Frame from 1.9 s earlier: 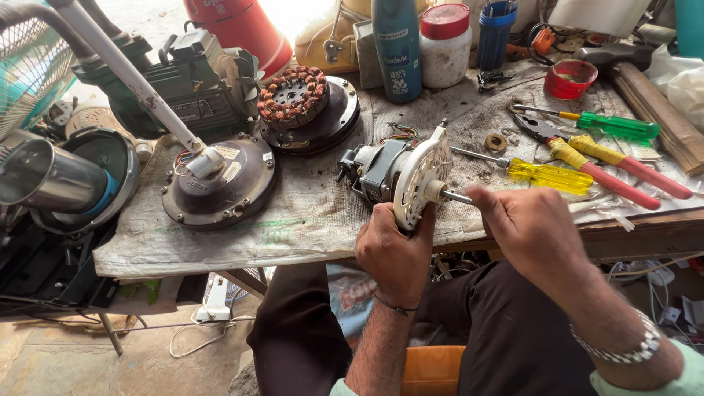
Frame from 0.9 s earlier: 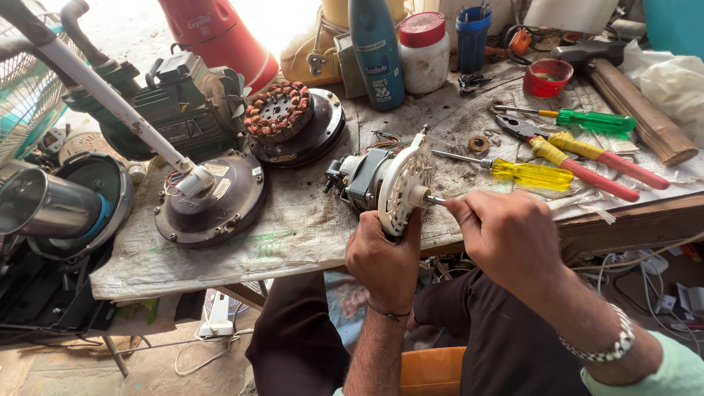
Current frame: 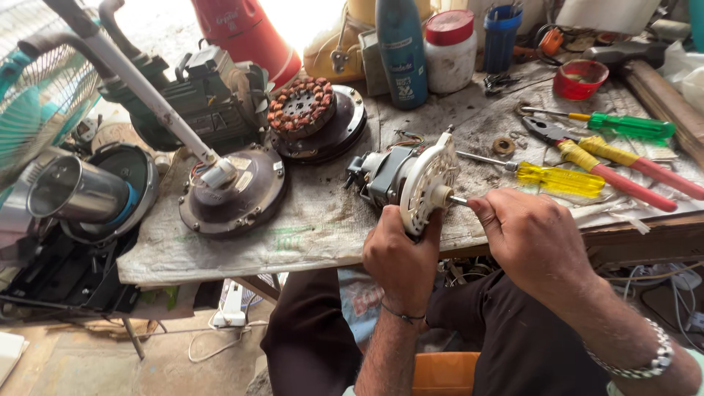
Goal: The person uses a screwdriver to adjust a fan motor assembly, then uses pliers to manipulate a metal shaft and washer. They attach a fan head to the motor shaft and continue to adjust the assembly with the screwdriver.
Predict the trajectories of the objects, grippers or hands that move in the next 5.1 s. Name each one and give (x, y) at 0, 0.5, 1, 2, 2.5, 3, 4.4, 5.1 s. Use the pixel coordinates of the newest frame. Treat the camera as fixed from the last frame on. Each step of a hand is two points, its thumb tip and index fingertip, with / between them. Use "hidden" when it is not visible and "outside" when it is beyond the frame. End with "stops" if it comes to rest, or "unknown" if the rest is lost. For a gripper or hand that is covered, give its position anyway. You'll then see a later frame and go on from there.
yellow-handled screwdriver: (544, 177) (544, 177) (544, 177) (544, 176) (599, 136) (676, 145) stops
left hand: (443, 209)/(410, 224) (442, 208)/(411, 224) (445, 208)/(412, 227) (443, 210)/(411, 222) (438, 211)/(402, 227) (433, 211)/(399, 226) (431, 210)/(395, 222) (429, 210)/(396, 216)
right hand: (472, 205)/(491, 215) (479, 220)/(488, 210) (483, 226)/(490, 204) (512, 179)/(526, 172) (580, 146)/(597, 130) (526, 166)/(527, 151) outside outside

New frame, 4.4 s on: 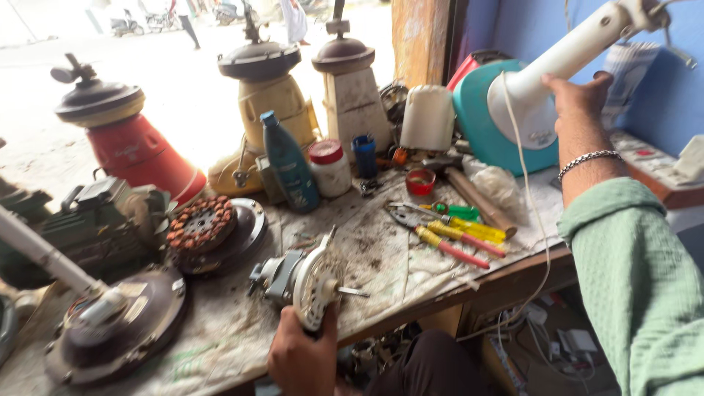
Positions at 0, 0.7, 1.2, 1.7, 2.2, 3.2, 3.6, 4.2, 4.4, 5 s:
fan motor with white end plate and shaft: (305, 280) (305, 279) (314, 274) (308, 284) (301, 290) (301, 285) (296, 296) (307, 297) (309, 296) (300, 302)
white and teal table fan stand: (530, 93) (528, 87) (487, 108) (442, 135) (438, 135) (433, 153) (458, 158) (430, 174) (443, 186) (443, 186)
left hand: (336, 302)/(305, 321) (336, 301)/(307, 313) (335, 302)/(316, 316) (317, 324)/(302, 323) (303, 333)/(287, 324) (318, 291)/(258, 257) (305, 300)/(265, 268) (313, 301)/(276, 266) (313, 300)/(276, 265) (294, 307)/(266, 271)
right hand: (537, 64)/(607, 49) (529, 53)/(576, 25) (445, 144)/(448, 116) (410, 192)/(394, 174) (387, 191)/(374, 171) (379, 233)/(361, 222) (398, 216)/(382, 202) (406, 264)/(366, 232) (380, 275)/(364, 229) (364, 237)/(369, 228)

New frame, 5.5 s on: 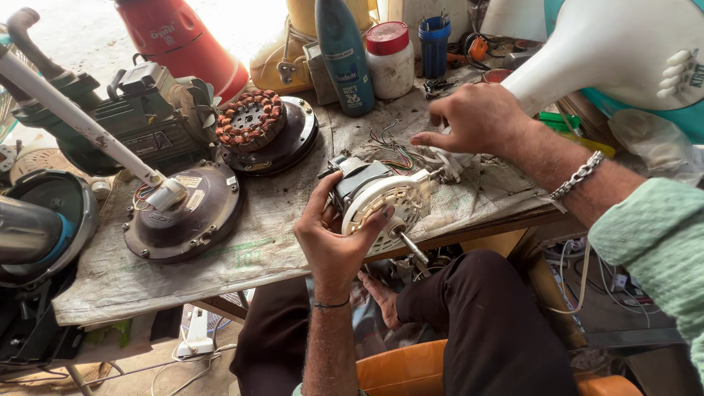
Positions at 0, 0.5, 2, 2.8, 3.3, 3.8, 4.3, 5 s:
fan motor with white end plate and shaft: (380, 199) (385, 193) (305, 209) (304, 207) (321, 212) (331, 213) (329, 213) (311, 207)
left hand: (387, 207)/(347, 172) (387, 207)/(344, 168) (269, 225)/(283, 203) (265, 222)/(280, 203) (287, 216)/(300, 200) (298, 216)/(305, 179) (291, 219)/(301, 180) (274, 221)/(288, 211)
right hand: (416, 144)/(445, 127) (445, 90)/(464, 92) (395, 96)/(420, 81) (456, 140)/(473, 134) (408, 167)/(405, 152) (397, 177)/(382, 152) (388, 187)/(371, 170) (466, 115)/(473, 83)

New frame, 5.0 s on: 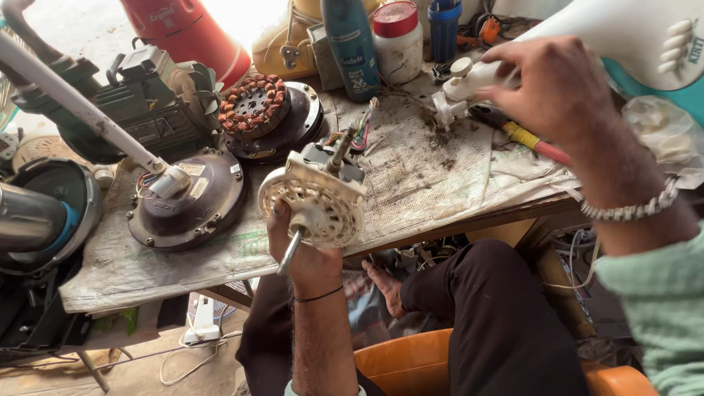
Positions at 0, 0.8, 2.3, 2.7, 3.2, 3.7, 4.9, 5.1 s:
fan motor with white end plate and shaft: (316, 196) (313, 195) (311, 196) (309, 196) (311, 198) (317, 198) (333, 197) (333, 196)
white and teal table fan stand: (616, 27) (616, 8) (647, 13) stops
left hand: (279, 209)/(293, 200) (272, 206)/(287, 200) (268, 210)/(283, 193) (267, 211)/(281, 192) (274, 206)/(288, 185) (282, 205)/(295, 190) (301, 201)/(312, 187) (303, 198)/(313, 189)
right hand: (476, 100)/(484, 66) (567, 26)/(544, 0) (515, 122)/(498, 90) (502, 127)/(502, 116) (485, 109)/(489, 97) (374, 139)/(377, 126) (371, 171)/(359, 152) (377, 175)/(363, 154)

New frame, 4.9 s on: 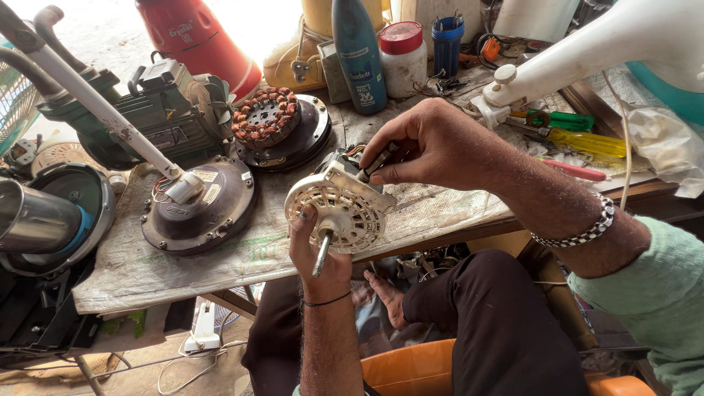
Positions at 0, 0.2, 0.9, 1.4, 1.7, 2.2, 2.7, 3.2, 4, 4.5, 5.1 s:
fan motor with white end plate and shaft: (339, 207) (339, 205) (350, 196) (360, 192) (370, 193) stops
white and teal table fan stand: (632, 31) (632, 31) (655, 24) (650, 11) (618, 22) (602, 25) (603, 29) (599, 33) (606, 29) (599, 31) (548, 32)
left hand: (308, 210)/(318, 196) (310, 207)/(319, 199) (337, 217)/(320, 195) (335, 197)/(327, 167) (354, 204)/(331, 169) (369, 203)/(329, 169) (365, 205)/(325, 172) (366, 206)/(326, 172) (364, 213)/(321, 173) (376, 205)/(325, 172) (387, 200)/(335, 171)
right hand: (378, 182)/(365, 163) (383, 185)/(369, 166) (536, 91)/(488, 49) (525, 90)/(488, 33) (506, 104)/(453, 60) (501, 107)/(450, 60) (500, 110)/(446, 67) (495, 117)/(441, 74) (483, 118)/(437, 82) (475, 116)/(432, 83) (469, 131)/(415, 99)

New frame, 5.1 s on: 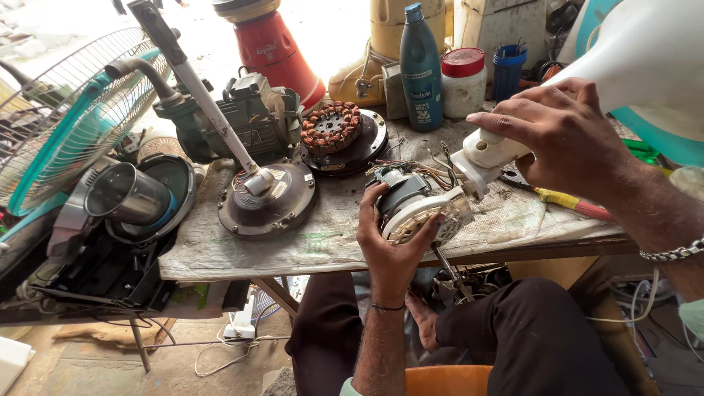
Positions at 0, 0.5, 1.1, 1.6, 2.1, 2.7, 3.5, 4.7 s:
fan motor with white end plate and shaft: (421, 211) (416, 209) (414, 213) (411, 212) stops
white and teal table fan stand: (621, 66) (615, 67) (609, 72) (618, 65) (615, 66) stops
left hand: (439, 216)/(391, 183) (432, 213)/(388, 185) (425, 213)/(385, 186) (424, 211)/(384, 185) (415, 213)/(376, 185) stops
right hand: (527, 157)/(474, 122) (518, 156)/(472, 122) (502, 167)/(464, 124) (497, 163)/(462, 122) (481, 164)/(454, 123) (478, 165)/(455, 125) stops

